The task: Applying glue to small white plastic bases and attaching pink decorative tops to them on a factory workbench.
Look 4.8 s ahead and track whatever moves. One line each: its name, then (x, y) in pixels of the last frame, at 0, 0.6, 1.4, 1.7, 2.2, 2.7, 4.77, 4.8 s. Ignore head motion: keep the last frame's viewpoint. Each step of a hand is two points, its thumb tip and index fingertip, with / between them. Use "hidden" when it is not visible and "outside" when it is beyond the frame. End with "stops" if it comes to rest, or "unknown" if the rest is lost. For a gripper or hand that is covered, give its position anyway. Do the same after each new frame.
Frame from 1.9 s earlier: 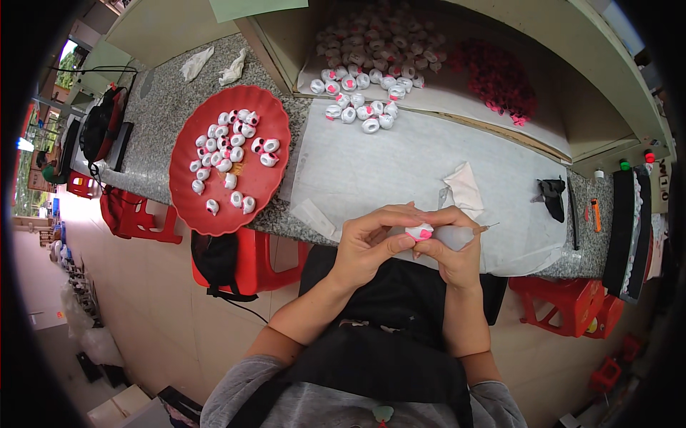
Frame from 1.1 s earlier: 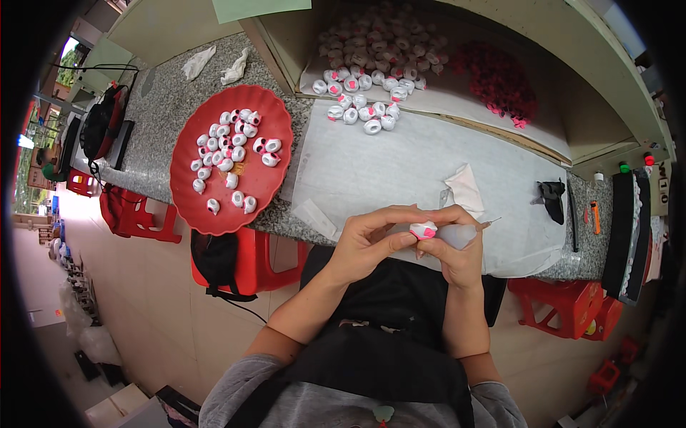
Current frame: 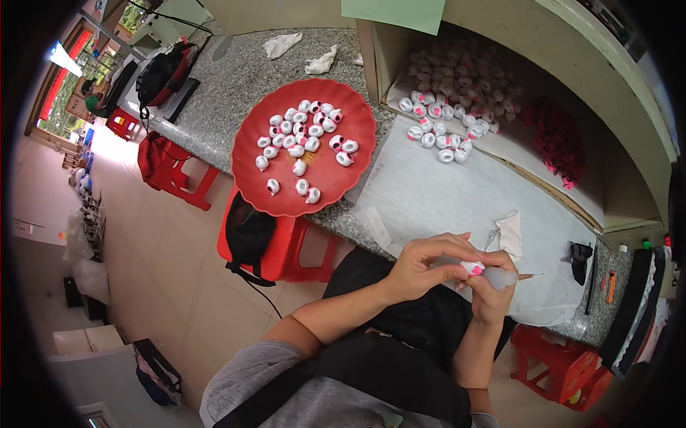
translucent needle-tip glue bottle: (499, 278) (505, 258) (523, 268) (529, 277) (515, 287) (516, 289) (538, 125) (540, 127)
white plastic base with pink top: (472, 267) (394, 216) (302, 159) stops
white plastic base with pink mark: hidden hidden (465, 219) (458, 232) (460, 238) (459, 237) (449, 205) (449, 206)
left hand: (462, 275)/(471, 261) (424, 133)/(427, 110) (465, 230)/(470, 210) (456, 246)/(458, 215) (458, 253)/(460, 220) (457, 252)/(459, 218) (447, 223)/(448, 194) (448, 224)/(448, 195)
right hand: (469, 276)/(477, 258) (480, 261)/(496, 223) (516, 277)/(528, 253) (524, 281)/(538, 267) (503, 293)/(526, 281) (503, 294)/(527, 283) (531, 127)/(537, 116) (534, 130)/(539, 118)

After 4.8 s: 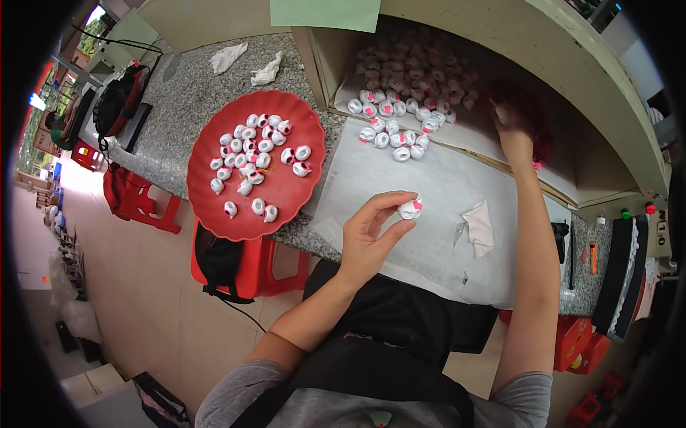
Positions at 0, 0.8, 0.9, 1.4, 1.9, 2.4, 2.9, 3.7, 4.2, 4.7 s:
translucent needle-tip glue bottle: (503, 111) (494, 255) (489, 257) (477, 255) (467, 264) (470, 267) (469, 263) (468, 261) (470, 254) (479, 257)
white plastic base with pink mark: (411, 209) (429, 233) (431, 235) (436, 243) (436, 255) (439, 262) (437, 258) (437, 258) (280, 173) hidden
small pink decorative top: hidden (453, 245) (446, 250) (437, 248) (438, 261) (441, 268) (439, 263) (439, 263) hidden hidden
white plastic base with pink mark: (417, 152) (417, 152) (417, 152) (417, 152) (417, 152) (417, 152) (417, 152) (417, 152) (417, 152) (425, 185)
left hand: (411, 226)/(408, 197) (428, 248)/(431, 220) (429, 249)/(432, 224) (431, 257)/(440, 237) (427, 265)/(436, 246) (429, 270)/(438, 254) (428, 265)/(439, 250) (429, 264)/(436, 247) (288, 183)/(280, 165) (413, 161)/(420, 146)
right hand: (496, 115)/(500, 103) (461, 249)/(467, 242) (455, 254)/(462, 246) (446, 251)/(451, 245) (432, 269)/(439, 240) (438, 274)/(443, 252) (437, 272)/(441, 248) (441, 265)/(439, 248) (458, 262)/(470, 234) (474, 265)/(475, 244)

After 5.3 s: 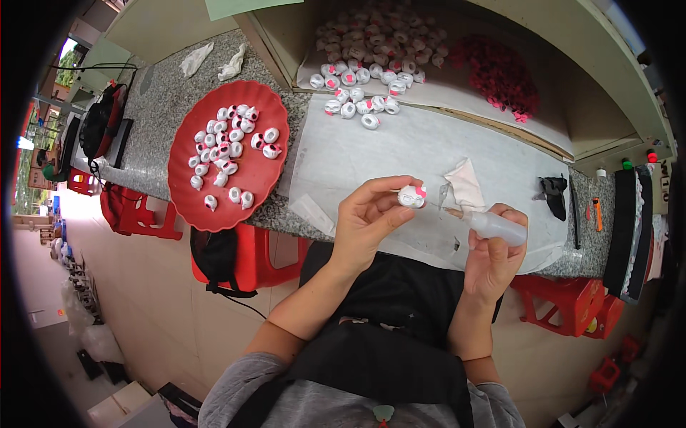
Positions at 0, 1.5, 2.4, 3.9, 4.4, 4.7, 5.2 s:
translucent needle-tip glue bottle: (494, 227) (483, 241) (481, 240) (476, 80) (478, 122) (490, 179) (463, 218)
white plastic base with pink mark: (412, 196) hidden (403, 197) (372, 180) (380, 181) (394, 186) (406, 196)
small pink decorative top: hidden hidden hidden hidden (465, 114) (461, 166) (415, 212)
right hand: (497, 240)/(505, 214) (466, 248)/(494, 233) (465, 248)/(491, 230) (473, 86)/(479, 77) (471, 122)/(475, 113) (464, 172)/(468, 166) (425, 214)/(432, 209)

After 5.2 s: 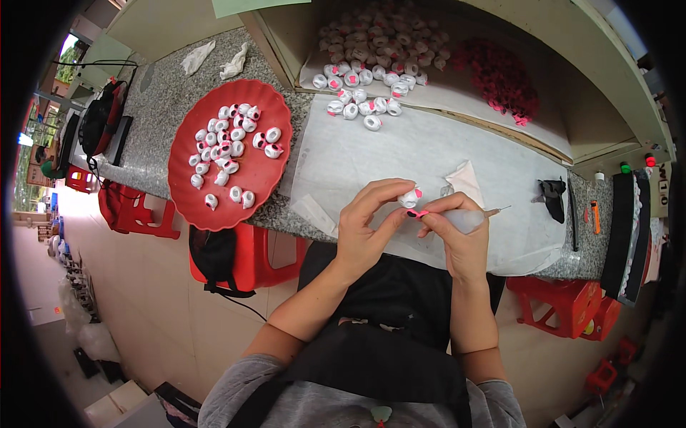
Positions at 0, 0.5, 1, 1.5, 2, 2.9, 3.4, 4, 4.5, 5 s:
translucent needle-tip glue bottle: (464, 219) (459, 222) (455, 227) (453, 227) (455, 227) (458, 234) (459, 233) (465, 216) (491, 217) (493, 254)
white plastic base with pink mark: (409, 197) (413, 208) (420, 221) (419, 221) (420, 217) (425, 232) (397, 218) (269, 167) stops
small pink decorative top: (417, 213) (418, 216) (423, 228) (421, 228) (421, 223) (428, 238) (397, 225) hidden hidden hidden
white plastic base with pink mark: (393, 108) (393, 108) (393, 108) (393, 108) (393, 108) (393, 108) (393, 108) (407, 127) (420, 147) (413, 204)
left hand: (404, 212)/(406, 184) (409, 221)/(412, 200) (411, 231)/(417, 211) (412, 232)/(415, 214) (411, 227)/(414, 207) (419, 245)/(421, 222) (383, 229)/(380, 207) (387, 116)/(400, 108) (417, 159)/(418, 139) (412, 221)/(404, 187)
right hand: (427, 215)/(434, 210) (425, 221)/(437, 204) (422, 230)/(422, 209) (421, 231)/(422, 211) (422, 230)/(422, 205) (427, 241)/(425, 215) (430, 238)/(428, 199) (467, 225)/(464, 202) (486, 229)/(493, 202) (477, 262)/(505, 241)

